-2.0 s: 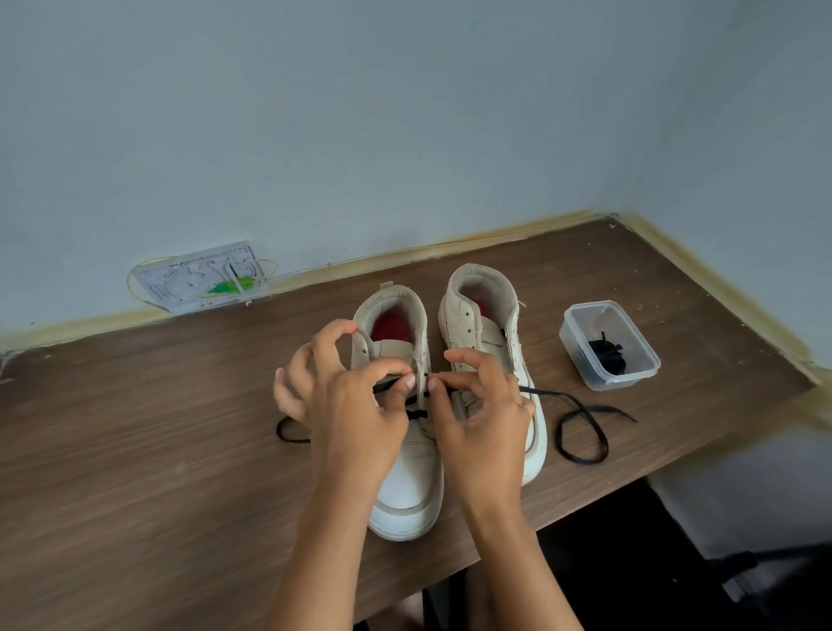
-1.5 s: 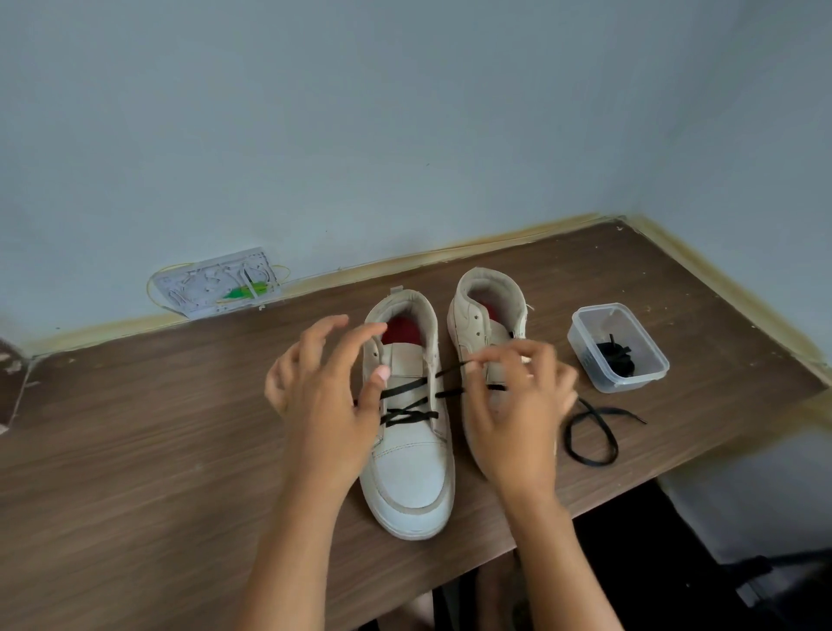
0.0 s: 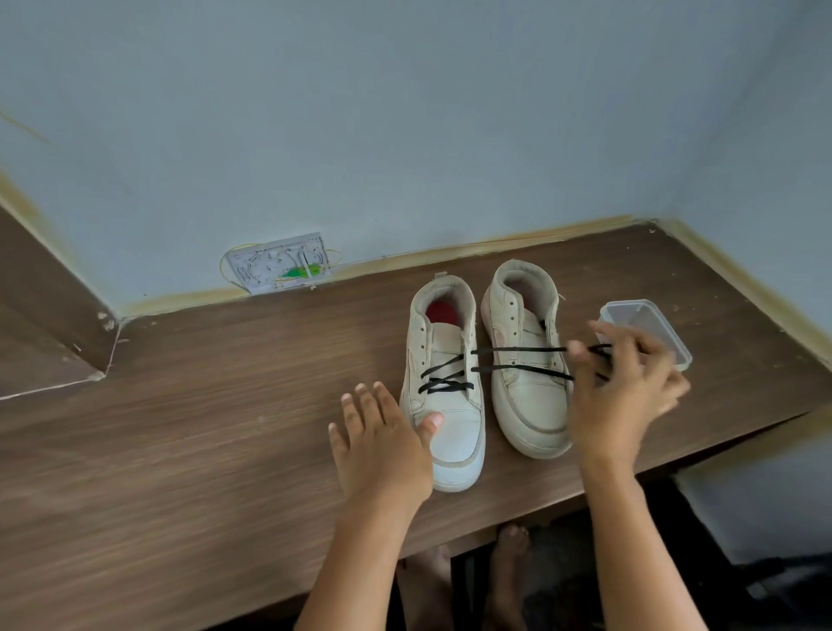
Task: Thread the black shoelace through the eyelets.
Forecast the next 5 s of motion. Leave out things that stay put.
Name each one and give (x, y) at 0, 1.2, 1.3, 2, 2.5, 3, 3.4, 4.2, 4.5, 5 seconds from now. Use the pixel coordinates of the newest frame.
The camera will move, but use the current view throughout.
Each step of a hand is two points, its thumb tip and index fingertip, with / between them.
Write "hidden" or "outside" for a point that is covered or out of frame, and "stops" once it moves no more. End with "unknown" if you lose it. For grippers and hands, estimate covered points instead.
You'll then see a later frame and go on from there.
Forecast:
black shoelace: (471, 370) (485, 364) (485, 366) (467, 376) (448, 373) (445, 377) (461, 368) stops
left hand: (429, 407)/(371, 378) (402, 339)/(414, 376) (388, 343)/(404, 376) (424, 370)/(443, 369) (411, 371)/(451, 330) (421, 372)/(440, 336) (429, 368)/(421, 338) (425, 357)/(418, 353) (330, 323)/(332, 324) (403, 339)/(407, 344)
right hand: (576, 345)/(590, 332) (610, 355)/(606, 344) (606, 360)/(613, 350) (448, 379)/(444, 363) (459, 365)/(457, 351) (441, 358)/(440, 351) (462, 378)/(472, 344) (440, 419)/(486, 374) stops

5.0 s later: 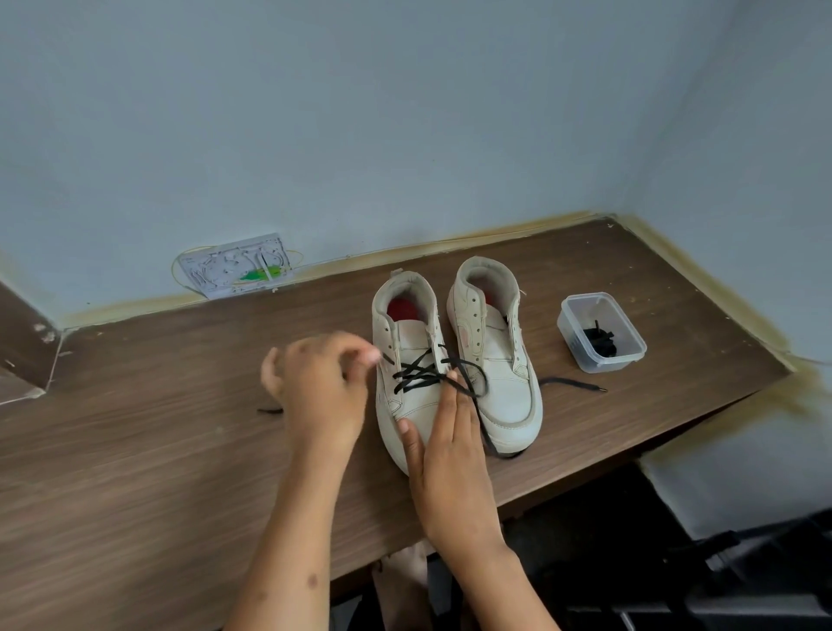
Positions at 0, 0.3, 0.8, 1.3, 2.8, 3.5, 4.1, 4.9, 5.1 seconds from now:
left hand: (365, 340)/(369, 345) (314, 336)/(302, 323) (357, 340)/(361, 341) (370, 349)/(374, 349) (398, 368)/(406, 343) (383, 355)/(402, 298) (393, 365)/(409, 317) (391, 362)/(403, 320) (385, 365)/(401, 318)
right hand: (406, 417)/(449, 377) (406, 421)/(452, 370) (402, 413)/(449, 368) (460, 361)/(454, 360) (445, 367)/(448, 330) (440, 372)/(439, 359) (447, 360)/(444, 348) (431, 371)/(432, 337) (413, 361)/(424, 340)

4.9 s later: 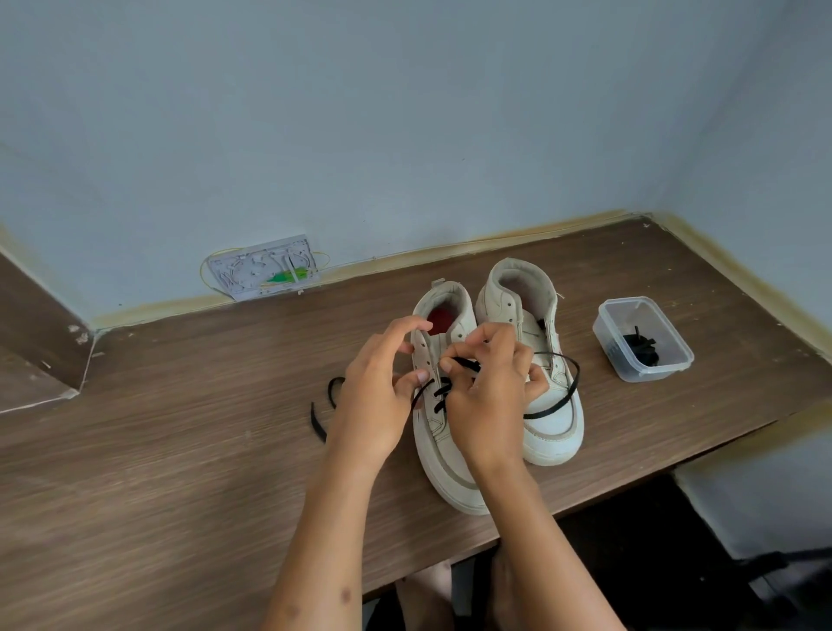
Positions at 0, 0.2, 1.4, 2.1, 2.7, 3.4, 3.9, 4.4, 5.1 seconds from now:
black shoelace: (445, 385) (443, 385) (454, 377) (442, 380) (443, 382) (437, 384) (450, 381) (461, 385) (458, 383)
left hand: (421, 369)/(436, 326) (416, 371)/(434, 324) (407, 338)/(407, 345) (295, 323)/(299, 324) (386, 348)/(393, 346) (449, 385)/(421, 325) (389, 354)/(413, 322) (473, 348)/(480, 346) (461, 354)/(468, 342)
right hand: (463, 379)/(466, 344) (444, 368)/(457, 346) (446, 439)/(457, 395) (447, 438)/(458, 401) (447, 434)/(457, 398) (450, 418)/(455, 379) (505, 384)/(493, 387) (504, 381)/(490, 383) (476, 361)/(468, 352)

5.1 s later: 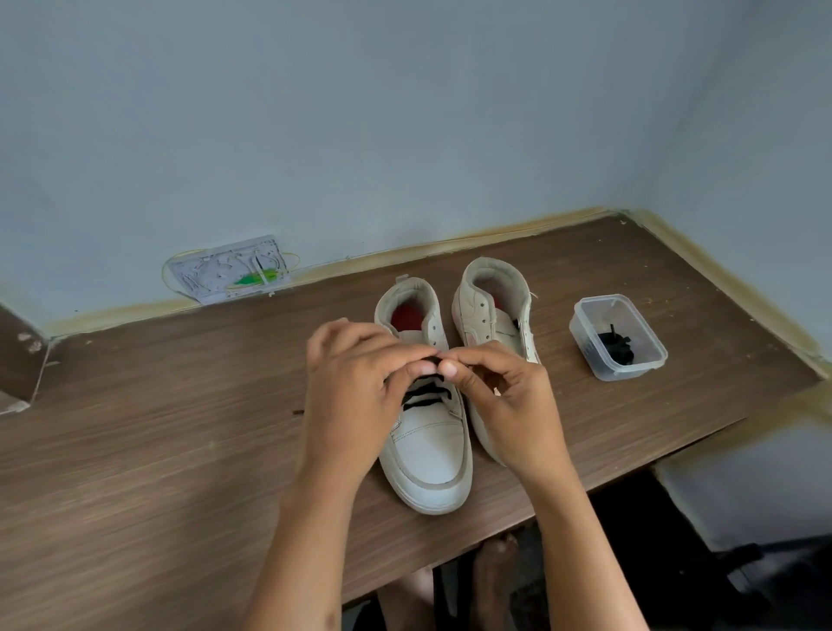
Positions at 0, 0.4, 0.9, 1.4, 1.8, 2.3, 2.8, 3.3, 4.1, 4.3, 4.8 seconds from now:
black shoelace: (426, 388) (416, 380) (403, 367) (426, 386) (426, 385) (417, 384) (414, 382) (416, 385) (416, 370) (409, 370) (432, 386)
left hand: (429, 358)/(437, 345) (410, 360)/(395, 330) (413, 351)/(413, 347) (422, 353)/(421, 348) (419, 361)/(427, 351) (381, 368)/(387, 366) (366, 366)/(384, 367) (380, 363)/(387, 363) (410, 385)/(409, 379) (412, 356)/(401, 347) (441, 358)/(442, 334)
right hand: (444, 365)/(436, 355) (447, 355)/(437, 337) (419, 344)/(449, 318) (436, 350)/(448, 326) (438, 348)/(433, 345) (589, 328)/(589, 327) (562, 325)/(560, 320) (443, 360)/(438, 348) (411, 419)/(399, 407) (394, 425)/(374, 403) (466, 386)/(451, 385)

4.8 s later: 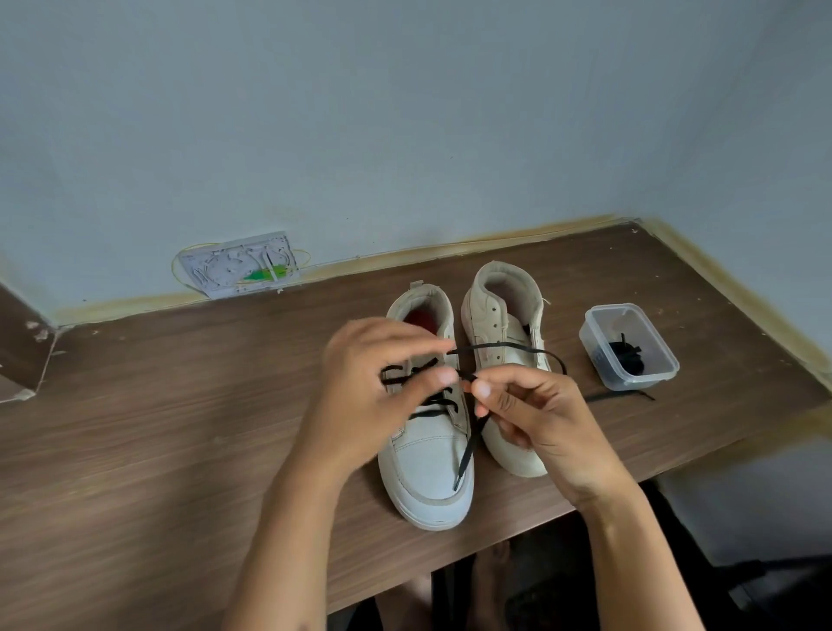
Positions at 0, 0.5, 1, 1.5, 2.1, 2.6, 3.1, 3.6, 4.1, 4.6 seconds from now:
black shoelace: (445, 390) (428, 380) (433, 386) (428, 386) (437, 388) (439, 390) (441, 390) (443, 392) (431, 383) (429, 382)
left hand: (455, 362)/(456, 338) (376, 318)/(388, 316) (436, 341)/(441, 331) (422, 337)/(421, 331) (429, 345)/(433, 337) (443, 339)/(449, 325) (425, 356)/(436, 343) (435, 351)/(439, 336) (404, 334)/(409, 321) (389, 333)/(408, 319)
right hand: (479, 391)/(464, 390) (509, 372)/(492, 368) (452, 352)/(463, 325) (427, 349)/(460, 322) (446, 348)/(470, 322) (471, 339)/(466, 320) (461, 342)/(456, 330) (459, 341)/(453, 337) (534, 327)/(541, 317) (599, 340)/(605, 339)

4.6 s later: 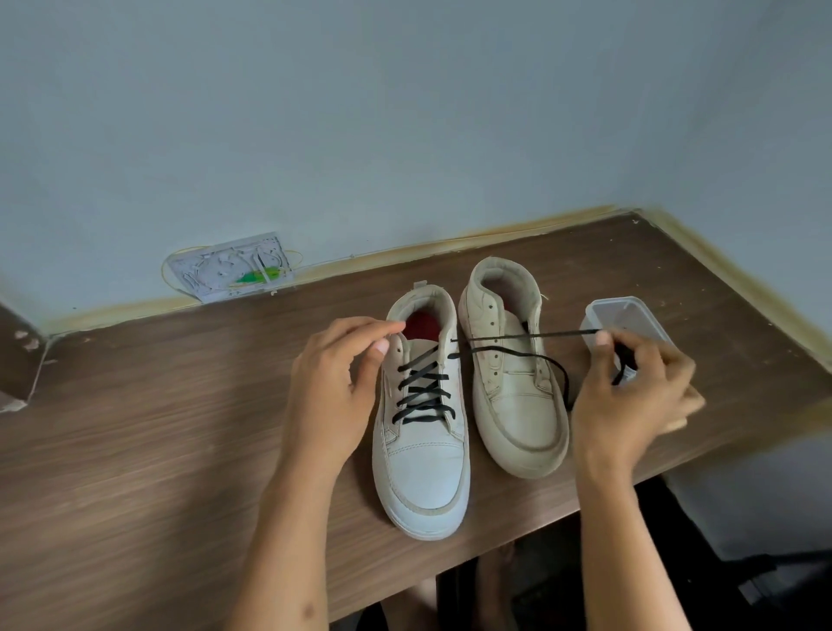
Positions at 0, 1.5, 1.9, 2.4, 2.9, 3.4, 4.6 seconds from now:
black shoelace: (426, 383) (464, 351) (429, 366) (419, 389) (422, 382) (417, 386) (418, 376)
left hand: (382, 335)/(402, 320) (473, 368)/(471, 326) (359, 339)/(385, 337) (420, 350)/(419, 329) (390, 357)/(415, 329) (396, 367)/(409, 335) (315, 327)/(326, 326)
right hand: (600, 335)/(606, 334) (494, 332)/(487, 322) (538, 333)/(541, 330) (428, 365)/(419, 327) (432, 354)/(428, 336) (412, 352)/(405, 346) (376, 451)/(450, 370)

